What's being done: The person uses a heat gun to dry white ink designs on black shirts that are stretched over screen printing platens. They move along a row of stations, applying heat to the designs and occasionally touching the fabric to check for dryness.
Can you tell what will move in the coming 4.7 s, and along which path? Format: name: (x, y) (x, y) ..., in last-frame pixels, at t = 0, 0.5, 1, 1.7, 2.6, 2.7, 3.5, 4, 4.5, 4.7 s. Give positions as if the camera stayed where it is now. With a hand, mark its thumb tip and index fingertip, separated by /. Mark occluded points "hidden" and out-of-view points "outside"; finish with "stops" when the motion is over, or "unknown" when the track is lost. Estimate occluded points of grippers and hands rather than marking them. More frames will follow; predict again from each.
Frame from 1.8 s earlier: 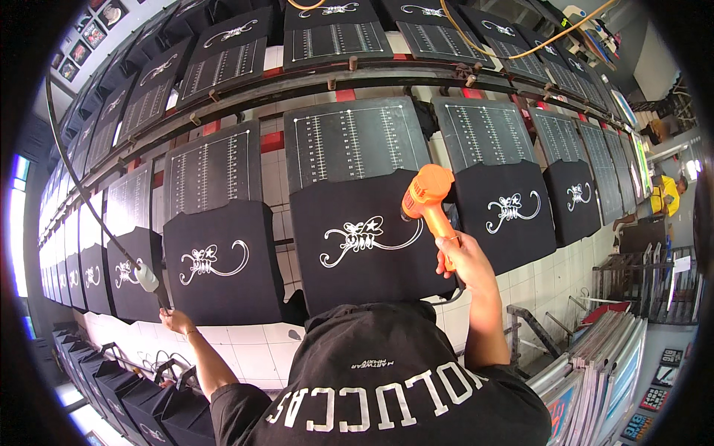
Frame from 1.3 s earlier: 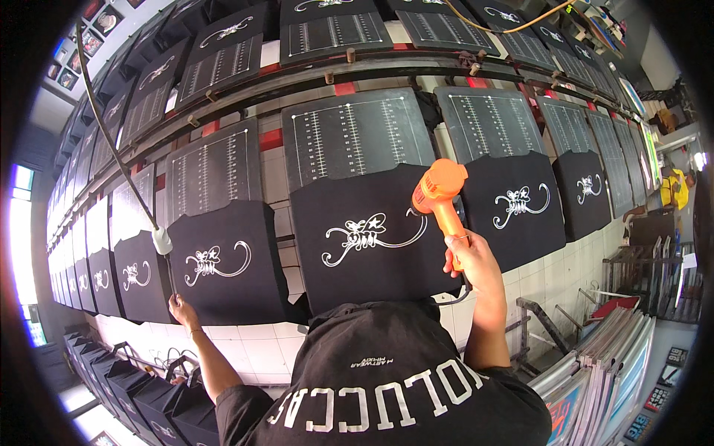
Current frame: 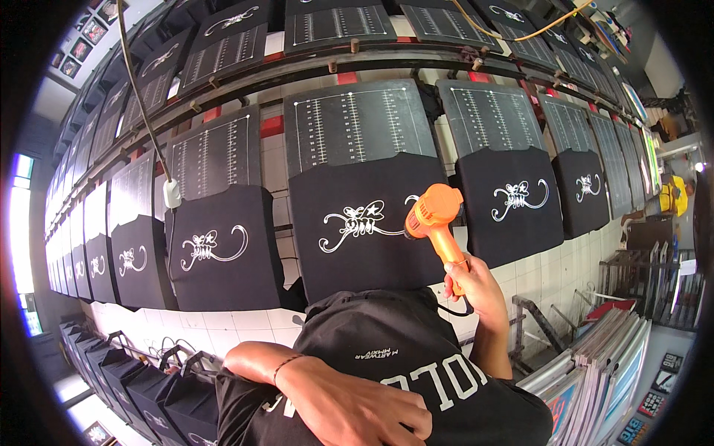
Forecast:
orange heat gun: (436, 222) (413, 227) (388, 216) (397, 196) (372, 203) (366, 203) (361, 211) (374, 222) (362, 232) (365, 222)
left hand: outside (372, 443)/(382, 438) (331, 312)/(329, 315) (304, 377)/(305, 338) (273, 355)/(279, 326) (269, 354)/(275, 324) (262, 345)/(271, 318) stops
right hand: (447, 265)/(446, 268) (429, 270)/(428, 274) (407, 257)/(407, 259) (407, 237)/(407, 244) (375, 245)/(377, 251) (370, 245)/(372, 251) (366, 250)/(368, 255) (378, 262)/(380, 267) (368, 273)/(370, 277) (367, 264)/(370, 268)

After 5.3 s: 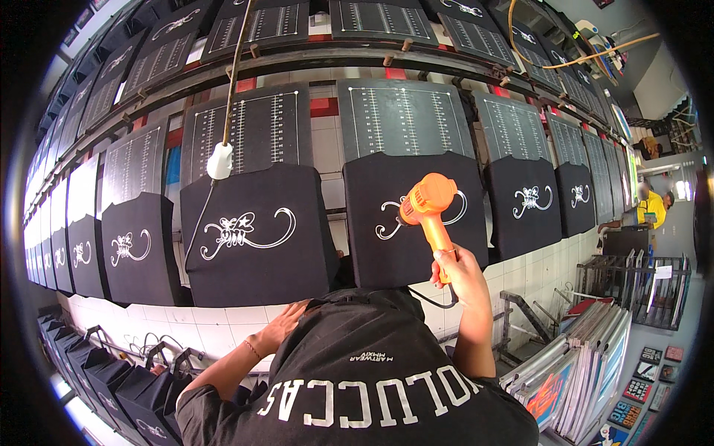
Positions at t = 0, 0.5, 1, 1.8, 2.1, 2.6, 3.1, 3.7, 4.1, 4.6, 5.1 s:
orange heat gun: (430, 212) (426, 198) (408, 198) (455, 202) (452, 212) (447, 216) (428, 215) (416, 231) (403, 230) (408, 224) (383, 233)
power cord with white socket: (220, 162) (220, 162) (220, 162) (220, 162) (220, 162) (220, 162) (220, 162) (220, 162) (216, 156) (222, 159) (81, 261)
left hand: (312, 342)/(320, 309) (313, 343)/(322, 309) (315, 345)/(323, 311) (313, 341)/(321, 311) (312, 340)/(319, 310) (312, 340)/(319, 311) (324, 351)/(330, 322) (302, 335)/(300, 310) (188, 259)/(174, 255) (200, 256)/(187, 246) (125, 306)/(124, 302)
right hand: (437, 250)/(435, 254) (432, 237)/(428, 241) (418, 239)/(415, 243) (456, 237)/(451, 242) (455, 247)/(450, 252) (451, 255)/(446, 258) (437, 255)/(433, 258) (434, 272)/(430, 274) (424, 269)/(422, 270) (426, 259)/(424, 261) (397, 273)/(393, 270)

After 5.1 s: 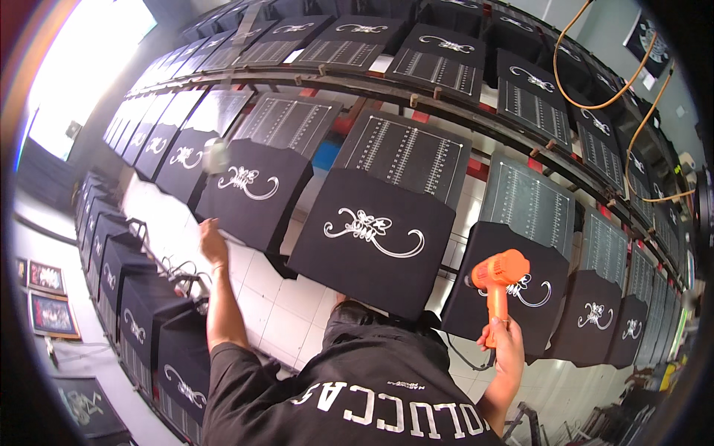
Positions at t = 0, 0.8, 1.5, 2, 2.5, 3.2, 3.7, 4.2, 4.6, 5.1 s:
orange heat gun: (499, 282) (424, 218) (429, 218) (434, 225) (432, 238) (412, 248) (389, 239) (376, 221) (390, 216) (382, 206)
power cord with white socket: (214, 156) (173, 152) (228, 120) (243, 113) stops
left hand: (212, 223)/(212, 220) (173, 205)/(173, 208) (206, 182)/(204, 178) (218, 202)/(207, 204) (224, 206)/(215, 205) (224, 206)/(216, 204) (225, 206)/(216, 204) (226, 207)/(218, 205) (228, 212)/(221, 206) (230, 212)/(222, 206)
right hand: (496, 317)/(490, 316) (415, 250)/(413, 259) (416, 247)/(413, 256) (422, 254)/(418, 262) (420, 268)/(417, 276) (398, 284)/(398, 289) (379, 274)/(381, 279) (368, 256)/(369, 264) (382, 247)/(381, 255) (371, 237)/(371, 246)

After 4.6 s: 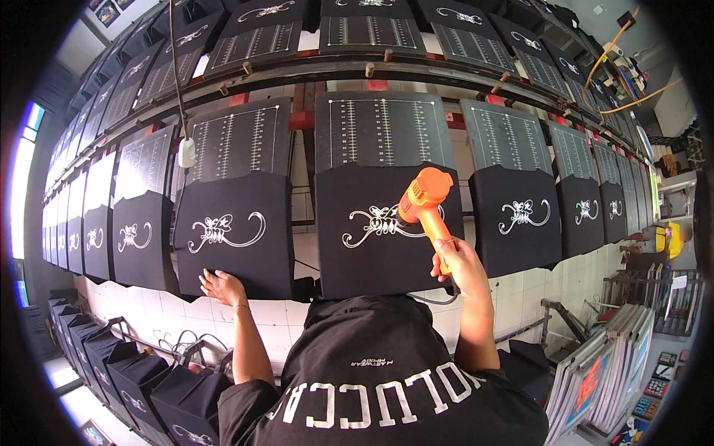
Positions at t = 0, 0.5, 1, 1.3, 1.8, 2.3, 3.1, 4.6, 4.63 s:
orange heat gun: (427, 206) (415, 200) (416, 195) (401, 200) (385, 197) (387, 206) (368, 201) (408, 221) (406, 221)
right hand: (438, 240)/(432, 246) (422, 236)/(419, 242) (421, 229)/(419, 237) (409, 236)/(407, 243) (398, 233)/(397, 238) (401, 243)/(399, 247) (386, 237)/(388, 242) (424, 259)/(422, 261) (423, 258)/(421, 260)

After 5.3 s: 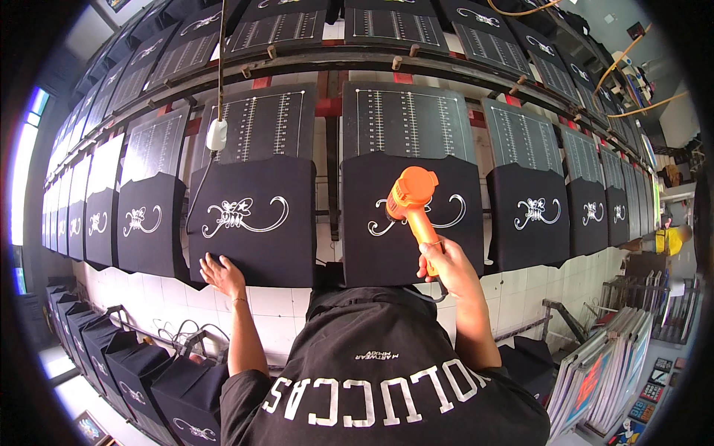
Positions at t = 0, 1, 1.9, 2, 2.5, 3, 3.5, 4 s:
orange heat gun: (413, 205) (417, 213) (390, 227) (389, 225) (383, 215) (399, 229) (304, 210) (256, 181)
power cord with white socket: (216, 135) (216, 135) (216, 135) (216, 135) (210, 134) (200, 165) (90, 250) (94, 202)
left hand: (221, 258)/(206, 254) (195, 249)/(191, 255) (196, 249)/(190, 255) (196, 249)/(190, 255) (184, 215)/(177, 215) (191, 229)/(190, 232) (120, 281)/(114, 270) (110, 243)/(114, 245)
right hand: (424, 244)/(420, 249) (423, 249)/(419, 255) (403, 267)/(400, 268) (399, 266)/(397, 267) (397, 252)/(395, 256) (418, 267)/(415, 268) (323, 255)/(326, 253) (253, 218)/(263, 226)

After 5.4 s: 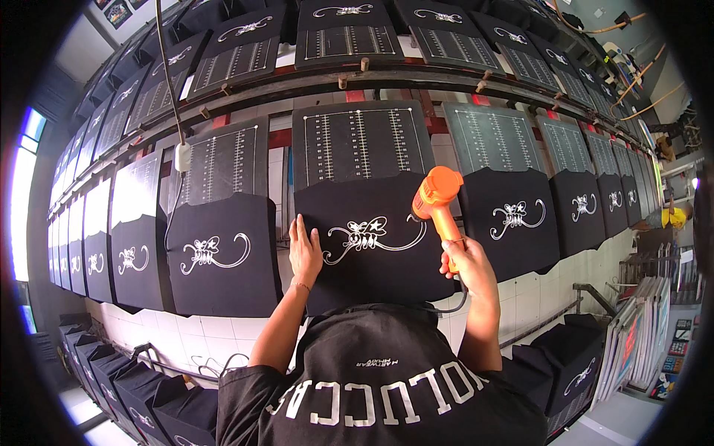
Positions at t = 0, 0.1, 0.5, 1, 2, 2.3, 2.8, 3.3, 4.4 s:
orange heat gun: (438, 204) (441, 205) (446, 212) (445, 228) (410, 240) (396, 234) (394, 216) (389, 216) (371, 215)
left hand: (314, 230)/(299, 216) (314, 230)/(299, 216) (312, 230)/(299, 215) (306, 230)/(297, 216) (305, 275)/(305, 281) (306, 262)/(304, 267) (303, 220)/(302, 229) (305, 241)/(306, 249) (305, 242)/(307, 249)
right hand: (446, 241)/(444, 248) (447, 241)/(445, 248) (452, 249)/(450, 253) (454, 265)/(450, 267) (424, 279)/(421, 280) (407, 274)/(407, 277) (403, 256)/(403, 260) (399, 253)/(399, 257) (385, 252)/(386, 257)

